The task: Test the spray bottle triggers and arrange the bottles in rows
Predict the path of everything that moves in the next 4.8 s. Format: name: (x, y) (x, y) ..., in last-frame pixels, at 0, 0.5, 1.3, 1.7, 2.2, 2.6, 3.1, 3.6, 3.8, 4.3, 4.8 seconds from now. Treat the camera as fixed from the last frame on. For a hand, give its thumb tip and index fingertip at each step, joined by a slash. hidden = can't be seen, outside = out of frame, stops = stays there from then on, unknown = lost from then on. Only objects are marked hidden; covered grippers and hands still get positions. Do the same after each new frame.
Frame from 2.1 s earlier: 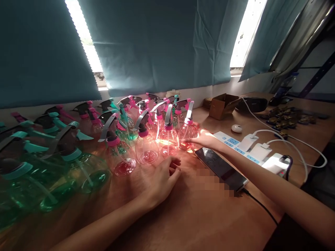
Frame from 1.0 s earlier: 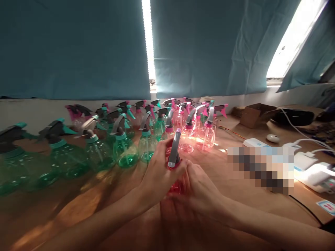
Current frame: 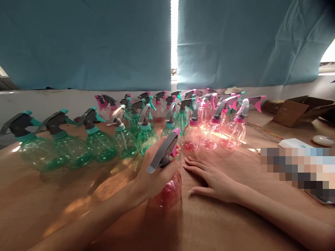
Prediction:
left hand: (174, 160)/(175, 156) (174, 160)/(178, 150) (174, 158)/(179, 145) (174, 158)/(178, 151) (175, 158)/(178, 143) (174, 157)/(177, 141) (171, 160)/(174, 155) (171, 160)/(170, 161) (174, 159)/(177, 152) (174, 159)/(177, 154) (174, 158)/(177, 144)
right hand: (191, 196)/(183, 167) (192, 188)/(184, 166) stops

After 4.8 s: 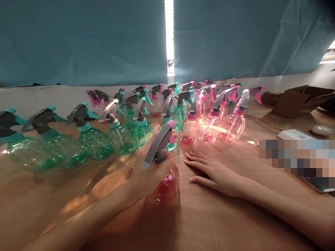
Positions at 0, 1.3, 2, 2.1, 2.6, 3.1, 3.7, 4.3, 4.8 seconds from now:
pink spray bottle: (164, 173) (164, 173) (164, 172) (164, 172) (164, 172) (164, 172) (162, 175) (167, 177) (168, 181)

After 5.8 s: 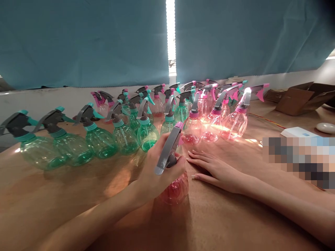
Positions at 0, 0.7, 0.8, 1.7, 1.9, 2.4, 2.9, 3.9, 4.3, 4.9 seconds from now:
pink spray bottle: (172, 175) (173, 174) (173, 174) (171, 177) (171, 177) (180, 177) (252, 171) (264, 112) (266, 114) (257, 124)
left hand: (183, 157)/(182, 143) (182, 156)/(182, 141) (181, 156)/(182, 140) (177, 158)/(178, 152) (177, 160)/(179, 151) (181, 153)/(183, 140) (251, 146)/(233, 130) (249, 161)/(250, 145) (240, 160)/(245, 149) (113, 186)/(118, 178)
right hand: (194, 179)/(186, 159) (194, 179)/(186, 159) (194, 179)/(186, 159) (193, 178)/(186, 160) (194, 179)/(186, 160) (197, 191)/(187, 162) (220, 193)/(218, 157) (249, 122)/(252, 113) (252, 128)/(262, 115) (103, 182)/(104, 174)

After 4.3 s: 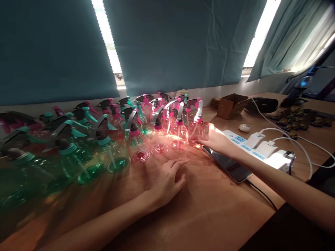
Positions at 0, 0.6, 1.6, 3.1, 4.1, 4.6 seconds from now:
pink spray bottle: (198, 130) (186, 141) stops
green spray bottle: outside outside outside (77, 216) (65, 225) (52, 245)
left hand: (182, 176)/(187, 164) outside outside (86, 189)/(86, 175) (84, 190)/(92, 171) (78, 206)/(87, 189)
right hand: (193, 141)/(200, 128) outside outside outside/(89, 198) (124, 225)/(120, 192) (123, 223)/(120, 192)

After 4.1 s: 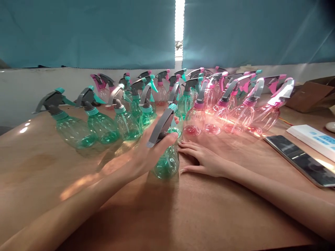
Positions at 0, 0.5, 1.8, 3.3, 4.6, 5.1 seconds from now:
green spray bottle: (166, 153) (165, 161) (166, 157) (166, 158) hidden (168, 157)
left hand: (176, 133)/(178, 122) (173, 143)/(180, 133) (175, 142)/(183, 129) (174, 141)/(181, 134) unknown
right hand: (183, 173)/(176, 149) (183, 171)/(176, 149) (184, 164)/(176, 150) stops

